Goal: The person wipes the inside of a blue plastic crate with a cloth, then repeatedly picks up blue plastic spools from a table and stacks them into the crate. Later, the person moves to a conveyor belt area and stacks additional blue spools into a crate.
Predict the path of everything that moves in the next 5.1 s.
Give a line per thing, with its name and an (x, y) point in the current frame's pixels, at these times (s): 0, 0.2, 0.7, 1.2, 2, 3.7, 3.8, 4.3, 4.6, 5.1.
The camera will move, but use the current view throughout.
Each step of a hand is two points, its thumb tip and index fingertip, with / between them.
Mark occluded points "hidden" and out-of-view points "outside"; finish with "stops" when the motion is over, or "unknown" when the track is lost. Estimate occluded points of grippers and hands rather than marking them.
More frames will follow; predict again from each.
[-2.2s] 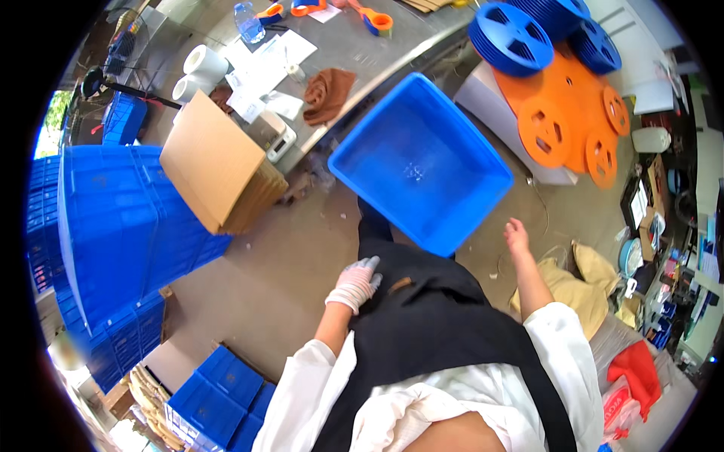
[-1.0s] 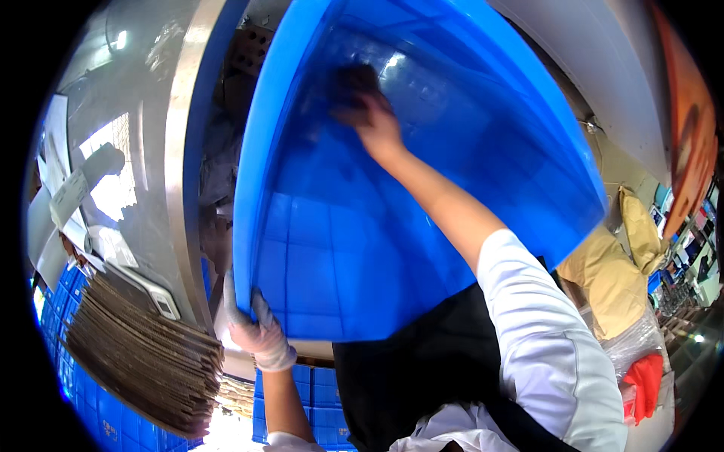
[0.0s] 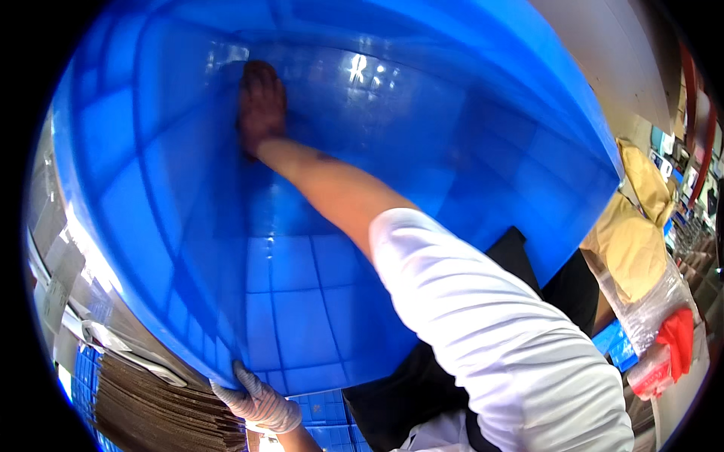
blue plastic crate: (328, 186) (327, 199) (345, 217) (353, 201) (280, 275) (467, 364) (471, 392) (375, 414) outside outside
brown cloth: (259, 85) (265, 234) (440, 194) (474, 110) (333, 229) (478, 149) (486, 158) (579, 204) (432, 145) (238, 110)
left hand: (234, 367)/(213, 367) (233, 368)/(214, 365) (230, 363)/(211, 361) (222, 366)/(210, 366) (225, 367)/(209, 365) (223, 345)/(206, 338) (225, 345)/(206, 336) (237, 339)/(210, 313) (278, 384)/(245, 365) (503, 443)/(499, 435)
right hand: (236, 110)/(243, 80) (273, 232)/(260, 225) (446, 202)/(441, 194) (457, 124)/(475, 108) (331, 246)/(327, 230) (506, 169)/(502, 159) (516, 183)/(513, 173) (610, 252)/(616, 231) outside (568, 399)/(587, 364)

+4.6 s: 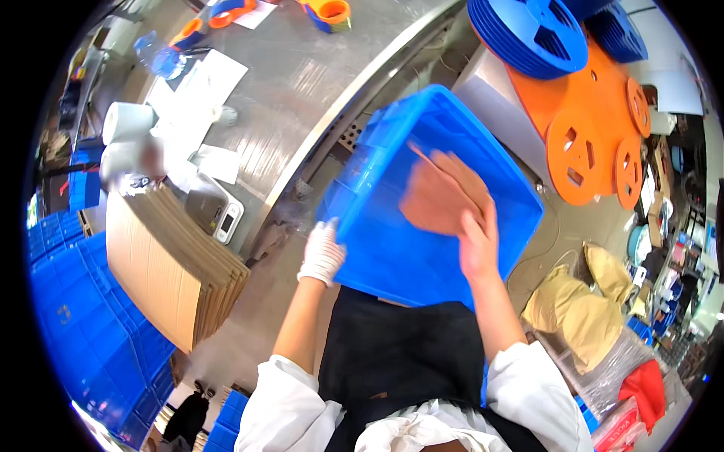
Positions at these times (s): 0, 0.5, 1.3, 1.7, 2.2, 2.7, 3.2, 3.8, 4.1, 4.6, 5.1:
blue plastic crate: (428, 203) (457, 241) (467, 278) (428, 280) (422, 271) (470, 282) (486, 287) (490, 285) (477, 260) (437, 215) (413, 168)
brown cloth: (443, 194) (368, 145) (368, 145) (368, 145) (368, 145) (368, 145) (368, 145) (368, 145) (291, 118) (258, 83) (258, 83)
left hand: (336, 246)/(333, 221) (462, 358)/(459, 327) (468, 352)/(459, 319) (463, 394)/(465, 381) (439, 355)/(431, 332) (331, 246)/(337, 233) (328, 226)/(324, 216) (358, 151)/(355, 144) (263, 111)/(268, 95) (265, 183)/(267, 170) (302, 349)/(306, 341)
right hand: (466, 217)/(473, 191) (505, 300)/(516, 288) (515, 344)/(503, 338) (472, 312)/(457, 304) (474, 325)/(465, 316) (520, 336)/(520, 329) (482, 312)/(488, 309) (484, 303)/(491, 298) (475, 283)/(481, 279) (416, 223)/(421, 218) (336, 145)/(346, 147)

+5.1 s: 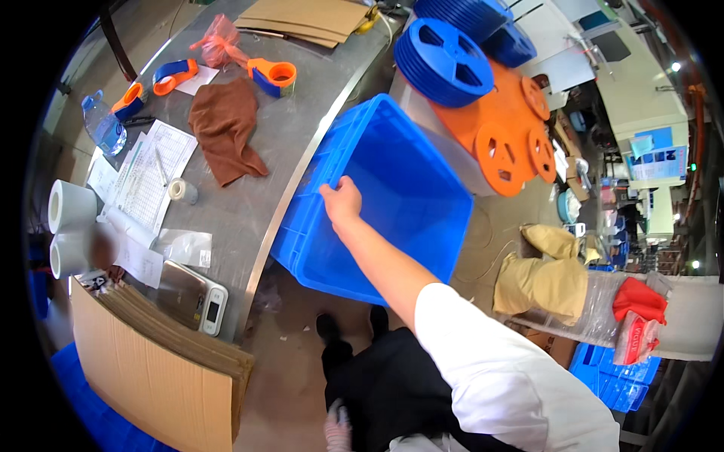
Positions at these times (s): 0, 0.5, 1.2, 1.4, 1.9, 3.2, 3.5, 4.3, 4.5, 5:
blue plastic crate: (379, 203) (462, 217) stops
blue plastic spool: (449, 56) (449, 56) (441, 57) (459, 68) (533, 245) (621, 254) (624, 253) (621, 265) (610, 285) (511, 239)
left hand: (343, 409)/(340, 401) (341, 378)/(335, 372) (467, 331)/(458, 327) (472, 332)/(463, 328) (479, 373)/(460, 376) (588, 312)/(595, 289) (588, 308)/(597, 290) (602, 333)/(591, 327) (583, 301)/(583, 299) (498, 247)/(483, 249)
right hand: (325, 187)/(333, 189) (401, 144)/(406, 123) (449, 114)/(444, 99) (473, 113)/(468, 104) (595, 219)/(583, 223) (636, 240)/(630, 239) (641, 216)/(632, 220) (651, 210)/(643, 216) stops

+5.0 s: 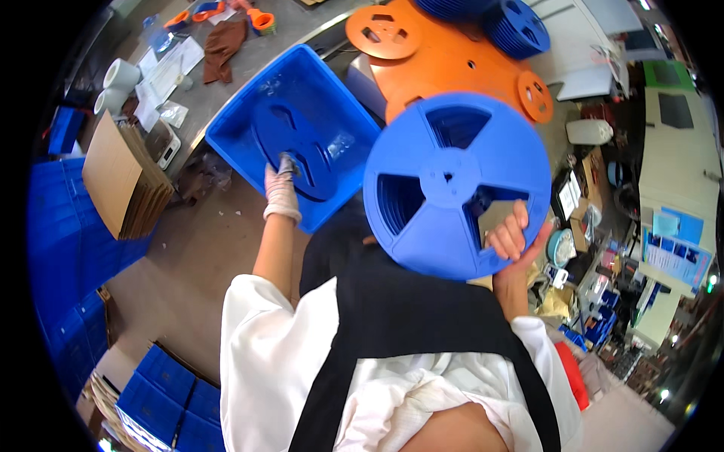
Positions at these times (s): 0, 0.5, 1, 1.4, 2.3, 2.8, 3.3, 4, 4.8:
blue plastic spool: (294, 149) (297, 170) (288, 162) (290, 167) (290, 167) (290, 167) (290, 167) hidden hidden
blue plastic spool: (451, 181) (373, 191) (367, 178) (372, 177) (342, 160) (305, 177) (306, 167) (292, 164) (292, 164)
blue plastic spool: hidden hidden hidden hidden (365, 135) (365, 170) (374, 176) (367, 177) (368, 169)
left hand: (291, 156)/(287, 156) (301, 184)/(296, 183) (306, 181)/(289, 173) (386, 190)/(381, 170) (339, 234)/(340, 224) (314, 230)/(316, 226) (314, 185)/(312, 184) (390, 183)/(379, 161) (347, 232)/(350, 221)
right hand: (555, 224)/(526, 225) (449, 203)/(429, 219) (444, 184)/(423, 199) (448, 172)/(429, 186) (398, 138)/(380, 155) (411, 176)/(402, 185) (414, 186)/(407, 192) (438, 158)/(421, 170) (430, 145)/(406, 157)

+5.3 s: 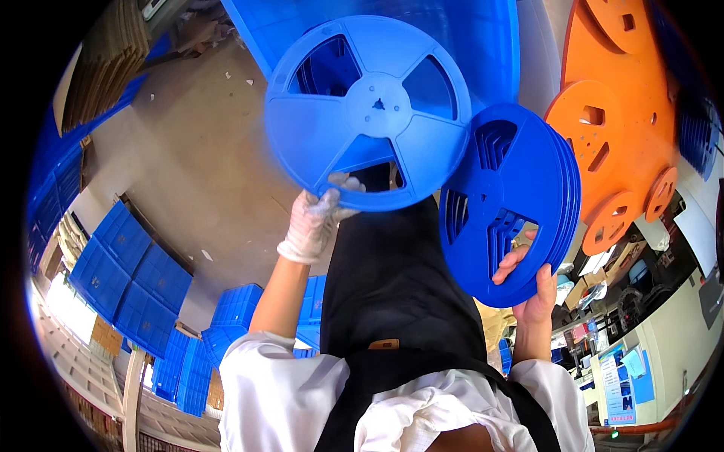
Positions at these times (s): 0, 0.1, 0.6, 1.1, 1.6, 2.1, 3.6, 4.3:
blue plastic spool: (373, 110) (370, 97) (350, 70) (357, 68) (357, 68) (357, 68) hidden hidden
blue plastic spool: (496, 203) (492, 204) (474, 188) (443, 195) (445, 164) (358, 109) (349, 63) (349, 63)
blue plastic spool: hidden hidden hidden hidden hidden (499, 188) (460, 169) (382, 97)
left hand: (336, 187)/(341, 174) (343, 162)/(344, 151) (334, 111)/(322, 101) (476, 251)/(487, 197) (355, 230)/(371, 209) (324, 188)/(326, 175) (400, 190)/(405, 149) (351, 165)/(349, 154)
right hand: (549, 268)/(522, 233) (536, 264)/(518, 233) (545, 243)/(526, 226) (551, 227)/(526, 207) (561, 196)/(529, 169) (551, 253)/(524, 221) (562, 209)/(535, 182) (563, 254)/(538, 201)

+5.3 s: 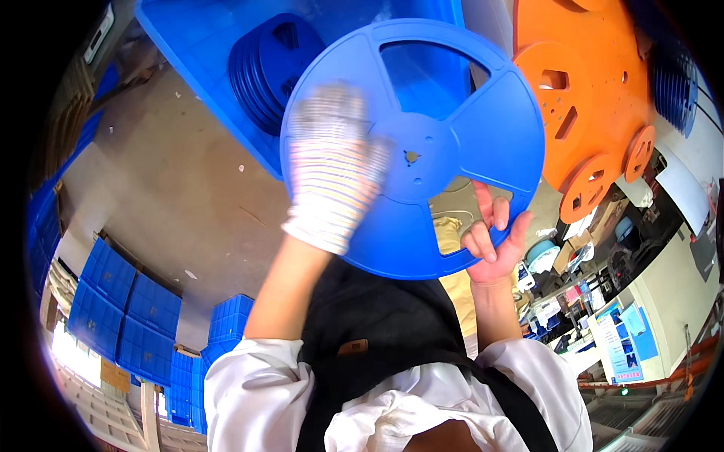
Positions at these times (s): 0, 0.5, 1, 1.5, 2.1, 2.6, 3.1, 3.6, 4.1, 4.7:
blue plastic spool: (412, 153) (407, 161) (423, 125) (304, 96) (265, 71) (286, 63) stops
stack of blue plastic spools: hidden hidden hidden hidden hidden hidden hidden hidden (635, 48) (420, 173)
left hand: (383, 142)/(368, 94) (443, 186)/(456, 136) (324, 209)/(329, 185) (285, 167)/(293, 161) (277, 135)/(276, 126) (270, 208)/(274, 207) (343, 243)/(336, 234) (346, 244)/(345, 243) (288, 191)/(287, 177) (464, 255)/(479, 142)
right hand: (534, 210)/(504, 227) (543, 200)/(513, 224) (604, 145)/(518, 91) (478, 189)/(447, 177) (440, 190)/(421, 182) unknown

